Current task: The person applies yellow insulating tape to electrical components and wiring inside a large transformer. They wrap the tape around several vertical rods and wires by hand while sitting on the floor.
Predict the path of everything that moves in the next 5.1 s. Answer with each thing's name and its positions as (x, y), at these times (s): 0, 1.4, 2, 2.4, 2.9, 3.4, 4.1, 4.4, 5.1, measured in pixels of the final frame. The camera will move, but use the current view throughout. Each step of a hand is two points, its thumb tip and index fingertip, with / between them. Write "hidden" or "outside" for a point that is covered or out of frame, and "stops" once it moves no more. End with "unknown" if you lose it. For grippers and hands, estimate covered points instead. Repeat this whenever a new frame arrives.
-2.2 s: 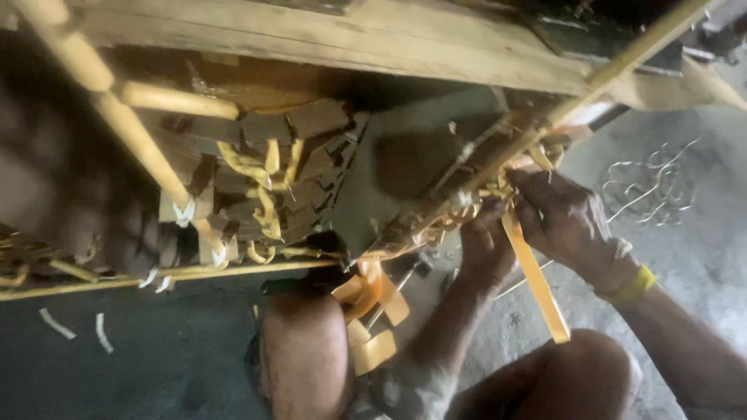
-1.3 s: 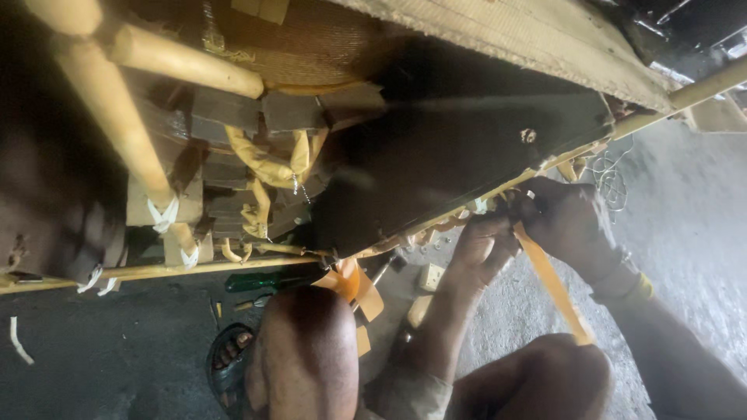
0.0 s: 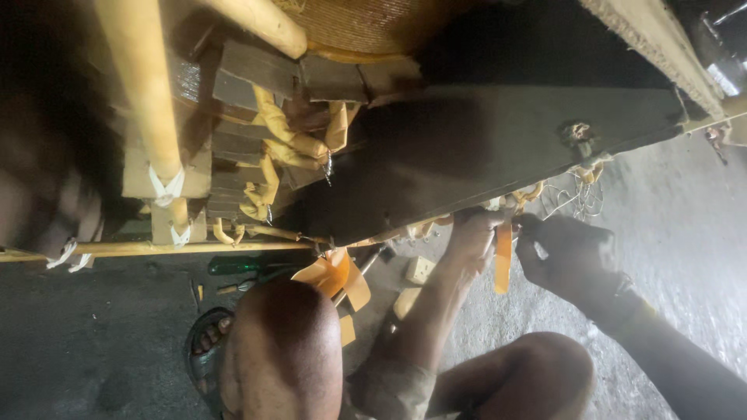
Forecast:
strip of yellow insulating tape: (503, 252) (507, 250) (503, 225) (507, 204) (531, 203) (528, 221) (522, 207) (528, 210) (547, 202)
left hand: (511, 210)/(500, 186) (522, 218)/(515, 207) (531, 195)/(534, 186) (493, 192)/(508, 189) (512, 203)/(514, 191) (505, 219)/(514, 216) (525, 224)/(525, 197) (519, 217)/(516, 198) (531, 215)/(528, 224)
right hand: (526, 226)/(517, 210) (530, 199)/(522, 190) (540, 264)/(541, 243) (529, 248)/(524, 249) (526, 237)/(537, 235) (500, 277)/(511, 253) (552, 228)/(542, 210) (541, 223)/(552, 202) (559, 203)/(576, 187)

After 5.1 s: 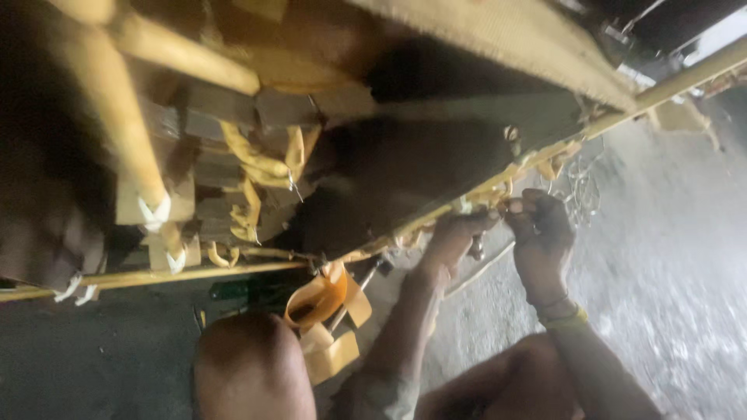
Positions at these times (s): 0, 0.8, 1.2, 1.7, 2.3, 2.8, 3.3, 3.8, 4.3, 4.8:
strip of yellow insulating tape: (504, 207) (496, 250) (503, 253) (481, 225) (473, 231) (503, 186) (516, 196) (491, 196) (503, 199) (505, 200)
left hand: (492, 219)/(491, 228) (487, 227)/(483, 243) (492, 223)/(493, 236) (477, 210)/(478, 197) (505, 216)/(499, 205) (475, 216)/(483, 211) (488, 220)/(493, 214) (484, 224)/(484, 216) (507, 213)/(508, 212) (505, 207)/(517, 215)
right hand: (513, 206)/(527, 190) (548, 235)/(550, 224) (498, 214)/(493, 195) (504, 201)/(503, 193) (510, 259)/(506, 243) (491, 249)/(490, 219) (502, 259)/(495, 248) (505, 242)/(485, 231) (528, 233)/(530, 198) (519, 226)/(529, 170)

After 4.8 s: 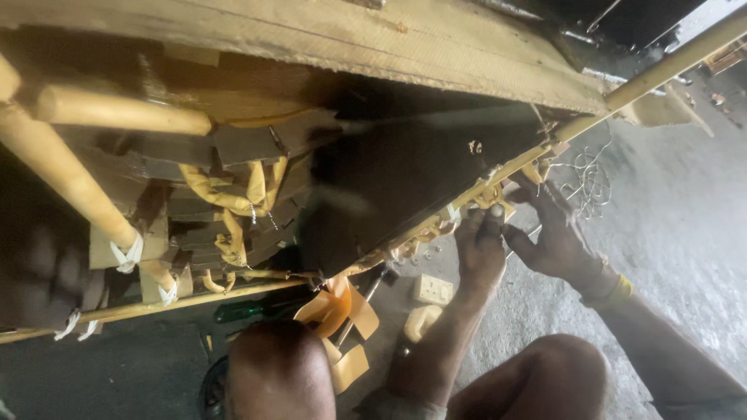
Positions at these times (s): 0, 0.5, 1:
strip of yellow insulating tape: (495, 201) (519, 219) (528, 222)
right hand: (510, 227)/(513, 172) (527, 236)/(530, 202) (549, 236)/(550, 252)

